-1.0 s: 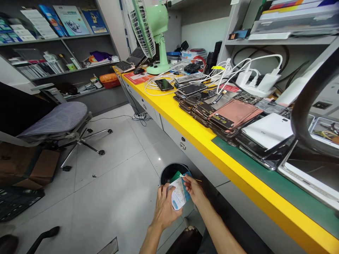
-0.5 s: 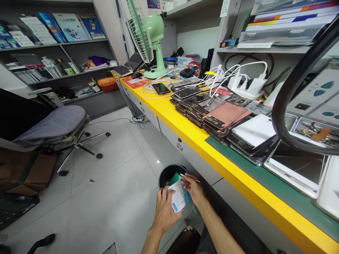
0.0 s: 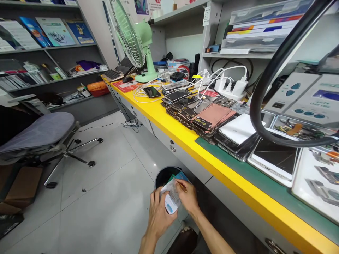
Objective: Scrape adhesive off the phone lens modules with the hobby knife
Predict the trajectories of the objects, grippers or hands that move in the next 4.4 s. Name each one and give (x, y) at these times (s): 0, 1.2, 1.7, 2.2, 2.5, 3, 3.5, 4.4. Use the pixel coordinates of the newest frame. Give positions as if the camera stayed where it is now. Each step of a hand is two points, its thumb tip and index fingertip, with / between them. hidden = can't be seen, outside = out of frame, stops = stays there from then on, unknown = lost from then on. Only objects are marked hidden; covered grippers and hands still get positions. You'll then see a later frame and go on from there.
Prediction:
blue and white plastic case: (172, 195) (175, 201) outside hidden hidden hidden hidden hidden
left hand: (175, 202)/(170, 192) (172, 225)/(151, 209) unknown

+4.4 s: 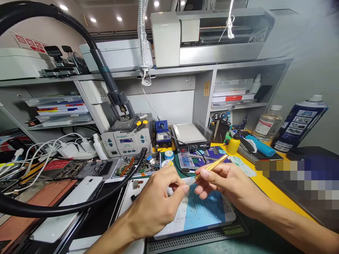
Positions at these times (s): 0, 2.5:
left hand: (189, 185)/(184, 197) (125, 237)/(127, 219)

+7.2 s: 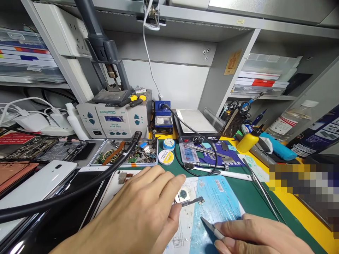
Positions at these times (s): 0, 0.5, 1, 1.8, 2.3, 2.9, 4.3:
gold-handled hobby knife: hidden hidden (280, 228) (246, 197) (242, 195) (243, 198) (219, 176)
left hand: (177, 200)/(188, 183) (177, 199)/(188, 182) (175, 200)/(187, 182) (176, 197)/(188, 182) (177, 198)/(187, 184) (179, 197)/(189, 184) (177, 200)/(179, 201)

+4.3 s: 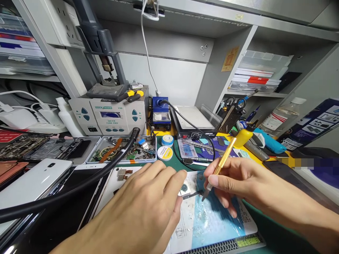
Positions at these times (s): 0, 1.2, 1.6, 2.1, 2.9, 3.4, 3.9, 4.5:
gold-handled hobby knife: (219, 169) (210, 170) stops
left hand: (178, 193)/(180, 194) (179, 192)/(182, 188) (178, 192)/(181, 192) (178, 191)/(185, 184) (180, 191)/(189, 176) (180, 194)/(186, 183) stops
right hand: (205, 181)/(206, 180) (200, 166)/(196, 165) (196, 169)/(200, 176) (196, 167)/(198, 173) (194, 169)/(197, 175) (194, 168)/(199, 181) (197, 168)/(200, 178) (196, 169)/(198, 176)

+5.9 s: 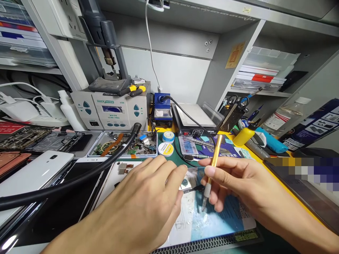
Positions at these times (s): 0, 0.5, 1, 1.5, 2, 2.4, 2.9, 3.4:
gold-handled hobby knife: (212, 171) (206, 176) (207, 176) (207, 176) (206, 176) (205, 177) (206, 179) (209, 179)
left hand: (179, 188)/(183, 185) (181, 187)/(191, 174) (181, 188)/(190, 174) (179, 189)/(187, 177) (180, 189)/(190, 176) (180, 187)/(190, 174) (180, 188)/(190, 174) (179, 190)/(186, 181)
right hand: (202, 168)/(201, 179) (195, 177)/(197, 186) (195, 176)/(199, 188) (197, 175)/(201, 189) (194, 175)/(198, 187) (193, 176)/(198, 189) (194, 179)/(199, 192) (198, 175)/(200, 189)

